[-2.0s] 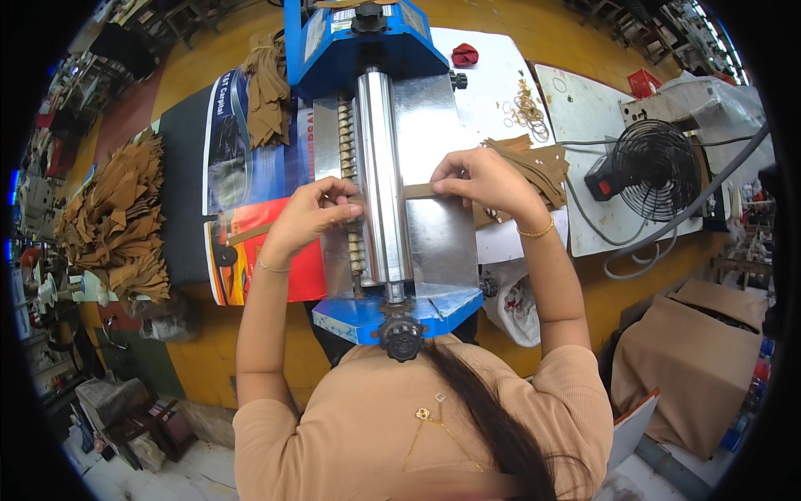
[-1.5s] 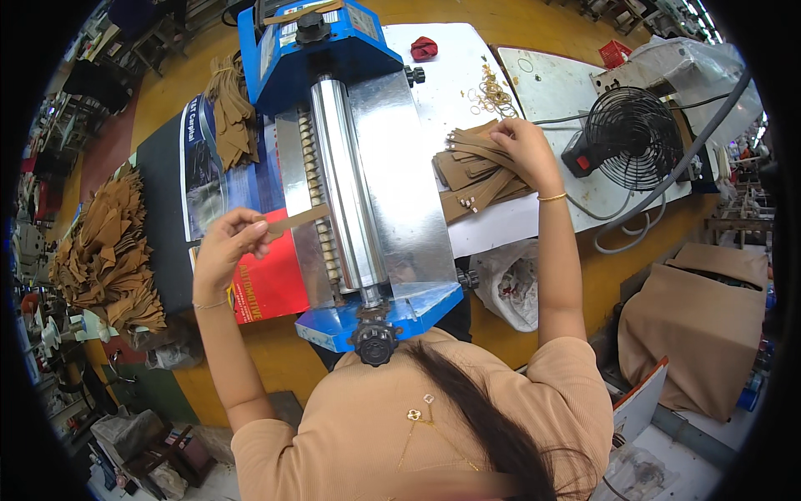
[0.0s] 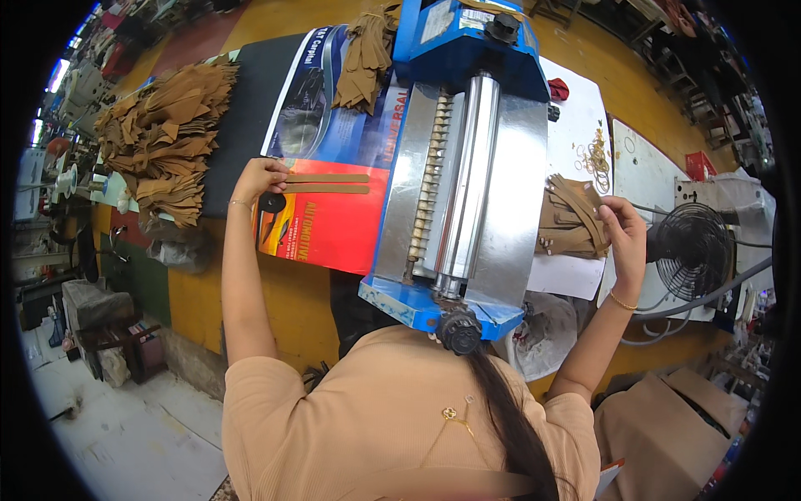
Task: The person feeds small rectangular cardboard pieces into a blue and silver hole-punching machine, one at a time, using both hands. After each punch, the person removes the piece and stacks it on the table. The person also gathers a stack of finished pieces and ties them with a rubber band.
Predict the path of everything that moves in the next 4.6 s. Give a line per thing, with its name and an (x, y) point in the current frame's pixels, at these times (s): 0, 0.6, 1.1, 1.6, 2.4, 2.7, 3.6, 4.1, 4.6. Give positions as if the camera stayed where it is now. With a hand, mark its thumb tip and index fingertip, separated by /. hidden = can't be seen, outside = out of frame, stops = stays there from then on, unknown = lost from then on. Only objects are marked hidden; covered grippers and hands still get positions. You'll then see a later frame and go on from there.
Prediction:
brown cardboard strip: (583, 208) (495, 208) (493, 202) (390, 181) (340, 167) (328, 177) (329, 178) hidden hidden
brown cardboard strip: hidden hidden hidden hidden (574, 198) (599, 196) (486, 210) (446, 201) (379, 187)
left hand: (284, 175)/(286, 173) (395, 197)/(393, 184) (423, 211)/(420, 193) (343, 178)/(341, 173) (298, 151)/(292, 147) (287, 179)/(283, 178) (428, 213)/(429, 188) (394, 193)/(391, 178) (318, 180)/(313, 154)
right hand: (603, 206)/(597, 205) (499, 206)/(501, 208) (512, 208)/(513, 208) (579, 205)/(583, 201) (584, 207)/(587, 201) (602, 205)/(602, 202) (496, 210)/(497, 210) (549, 209)/(548, 211) (575, 200)/(577, 194)

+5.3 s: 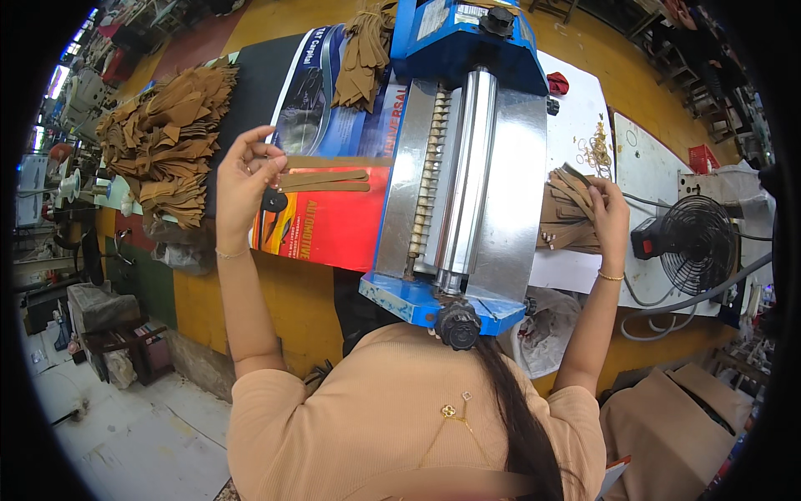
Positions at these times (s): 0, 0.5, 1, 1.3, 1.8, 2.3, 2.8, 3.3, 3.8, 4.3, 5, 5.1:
brown cardboard strip: (335, 162) (327, 178) (327, 178) hidden hidden hidden hidden hidden hidden hidden hidden hidden
brown cardboard strip: (579, 179) (531, 221) (505, 217) (494, 208) (406, 186) (304, 178) (333, 188) (315, 199) (330, 199) stops
brown cardboard strip: hidden hidden hidden hidden hidden hidden (605, 176) (607, 198) (488, 198) (478, 198) (377, 179) (370, 182)
left hand: (283, 160)/(274, 132) (282, 182)/(270, 161) (432, 216)/(430, 197) (414, 211)/(405, 199) (341, 181)/(335, 177) (279, 166)/(273, 162) (282, 169)/(278, 170) (273, 192)/(260, 188) (424, 200)/(424, 182) (414, 186)/(406, 178) (317, 168)/(317, 156) (298, 165)/(297, 154)
right hand: (593, 189)/(593, 183) (538, 220)/(538, 222) (504, 211)/(505, 212) (546, 202)/(545, 205) (572, 191)/(577, 187) (569, 199)/(575, 192) (606, 186)/(604, 177) (614, 207)/(608, 201) (492, 198)/(497, 197) (526, 205)/(525, 202) (574, 188)/(579, 187) (577, 185)/(582, 186)

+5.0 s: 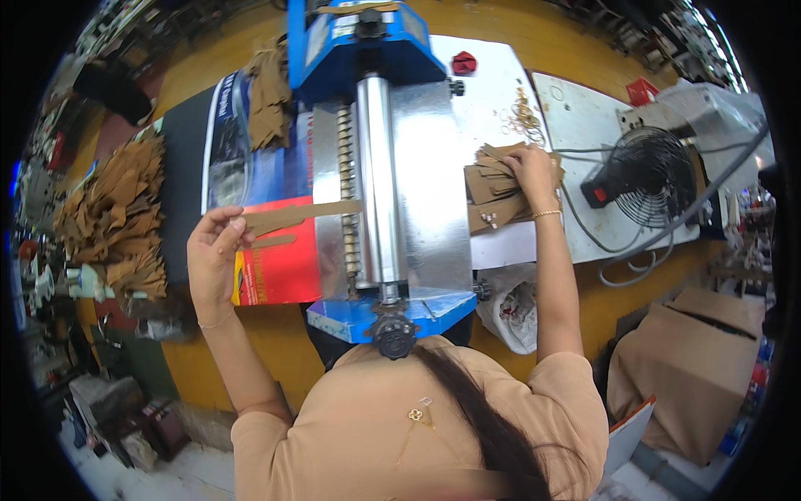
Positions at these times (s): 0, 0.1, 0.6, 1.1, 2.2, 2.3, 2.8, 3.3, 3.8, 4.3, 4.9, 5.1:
brown cardboard strip: (300, 212) (293, 218) (267, 213) (264, 218) hidden hidden hidden hidden hidden hidden hidden hidden
brown cardboard strip: hidden (503, 153) (523, 140) (459, 199) (356, 210) (342, 210) (236, 225) (263, 220) (259, 221) (259, 221) hidden hidden
brown cardboard strip: hidden hidden hidden hidden hidden hidden (508, 147) (536, 135) (464, 198) (418, 195) (358, 197) (321, 204)
left hand: (241, 219)/(240, 207) (222, 222)/(220, 212) (217, 225)/(215, 216) (227, 232)/(212, 221) (316, 204)/(312, 204) (297, 206)/(295, 206) (206, 225)/(207, 225) (228, 221)/(223, 226) (229, 234)/(213, 238) (352, 222)/(345, 200) (315, 217)/(312, 209) (282, 216)/(281, 213)
right hand: (508, 159)/(513, 157) (509, 156)/(515, 156) (531, 146)/(528, 143) (465, 196)/(471, 197) (517, 165)/(520, 161) (514, 167)/(517, 164) (519, 158)/(523, 155) (550, 148)/(548, 141) (482, 192)/(482, 194) (427, 190)/(432, 189) (512, 159)/(516, 158) (510, 172)/(516, 167)

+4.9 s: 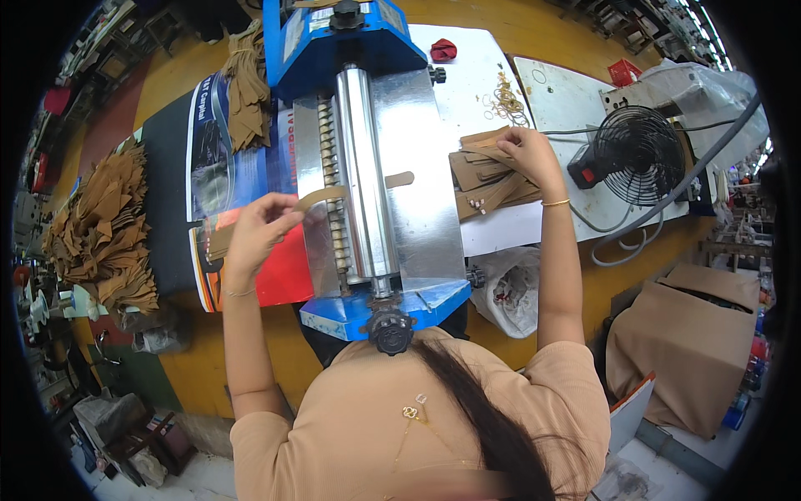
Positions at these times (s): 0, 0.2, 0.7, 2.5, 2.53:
brown cardboard strip: (343, 192) (306, 202) (212, 231) hidden hidden
left hand: (300, 215)/(298, 207) (267, 217)/(266, 214) (206, 228)/(197, 235) (318, 205)/(314, 198) (312, 204)/(308, 198)
right hand: (497, 144)/(501, 143) (495, 157)/(501, 152) (499, 151)/(505, 146) (464, 168)/(466, 164) (471, 169)/(473, 164)

